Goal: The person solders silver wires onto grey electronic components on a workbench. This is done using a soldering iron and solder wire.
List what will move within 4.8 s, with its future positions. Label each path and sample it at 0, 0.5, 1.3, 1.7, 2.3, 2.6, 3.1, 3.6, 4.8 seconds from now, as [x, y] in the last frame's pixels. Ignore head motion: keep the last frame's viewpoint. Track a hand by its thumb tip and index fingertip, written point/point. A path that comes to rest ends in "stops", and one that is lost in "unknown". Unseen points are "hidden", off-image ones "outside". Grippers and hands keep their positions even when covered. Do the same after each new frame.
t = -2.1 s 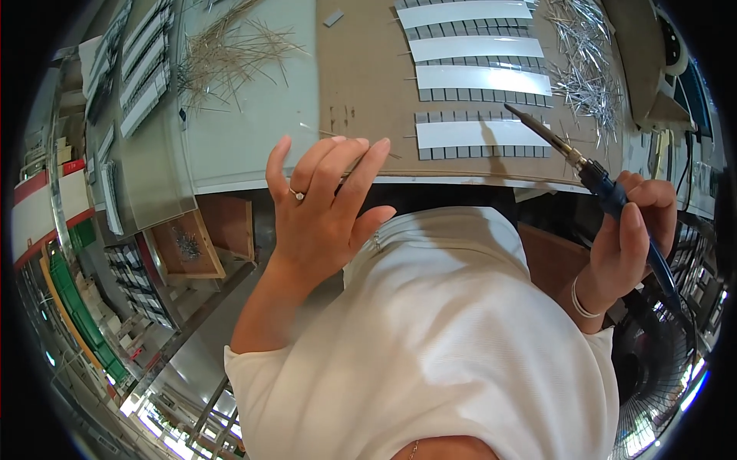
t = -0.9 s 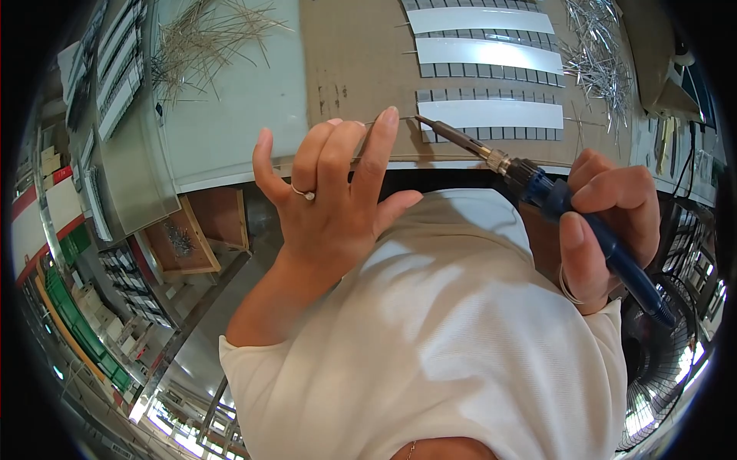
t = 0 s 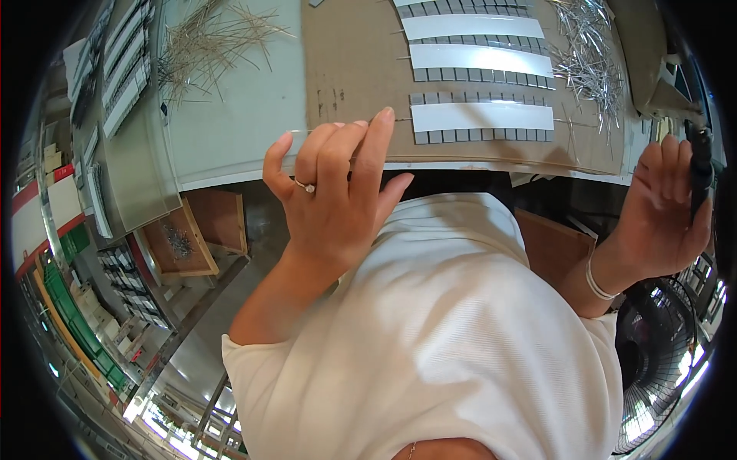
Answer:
blue soldering iron: [700, 161] [609, 149] [626, 150] [615, 149] [641, 151] [624, 148] [619, 151] [604, 145] [601, 136]
grey component strip with white band: [483, 117] [479, 115] outside outside hidden hidden hidden hidden hidden
grey component strip with white band: [483, 59] [483, 59] [483, 59] [483, 59] [473, 103] stops
short silver wire: hidden hidden [578, 124] [564, 132] [570, 119] [567, 123] [569, 125] [560, 121] [560, 113]
left hand: [392, 182]/[385, 118] [460, 190]/[466, 130] outside outside [463, 195]/[474, 137] [489, 180]/[511, 141] [536, 165]/[562, 125] [530, 166]/[556, 126] [502, 155]/[523, 115]
right hand: [707, 205]/[698, 176] [586, 165]/[590, 154] [594, 143]/[608, 139] [576, 153]/[595, 150] [608, 155]/[621, 150] [586, 160]/[601, 141] [582, 157]/[599, 144] [564, 169]/[583, 142] [568, 148]/[577, 132]

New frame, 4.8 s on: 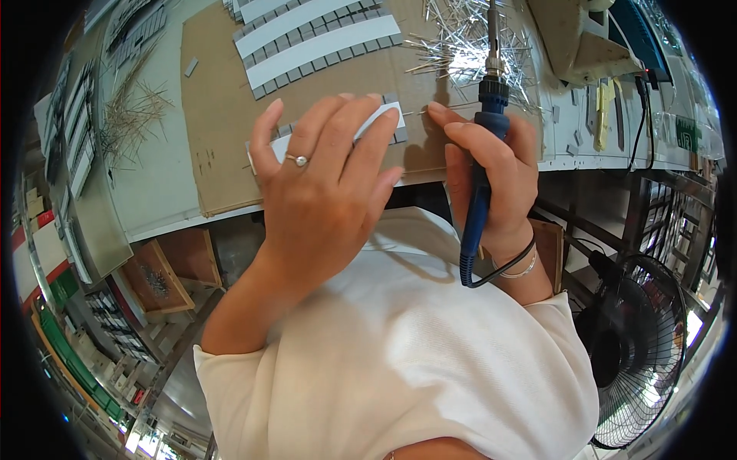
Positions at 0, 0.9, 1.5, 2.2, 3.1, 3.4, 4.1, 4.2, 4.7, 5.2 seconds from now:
blue soldering iron: [492, 121] [487, 123] [526, 198] [558, 174] [503, 169] [463, 173] [368, 210] [361, 211] [339, 212] [326, 210]
long silver wire: hidden hidden hidden hidden [216, 143] [226, 176] stops
left hand: [377, 171]/[387, 124] [404, 172]/[403, 123] [401, 177]/[395, 132] [263, 167]/[262, 147] [237, 186]/[221, 149] [255, 225]/[235, 178] [250, 226]/[240, 176] [249, 226]/[238, 177] [249, 224]/[241, 176] [242, 220]/[236, 177]
right hand: [456, 145]/[452, 126] [436, 160]/[447, 119] [523, 230]/[552, 200] [590, 192]/[586, 182] [542, 191]/[549, 166] [500, 200]/[513, 165] [385, 248]/[417, 202] [376, 251]/[407, 203] [343, 252]/[387, 207] [320, 248]/[377, 202]

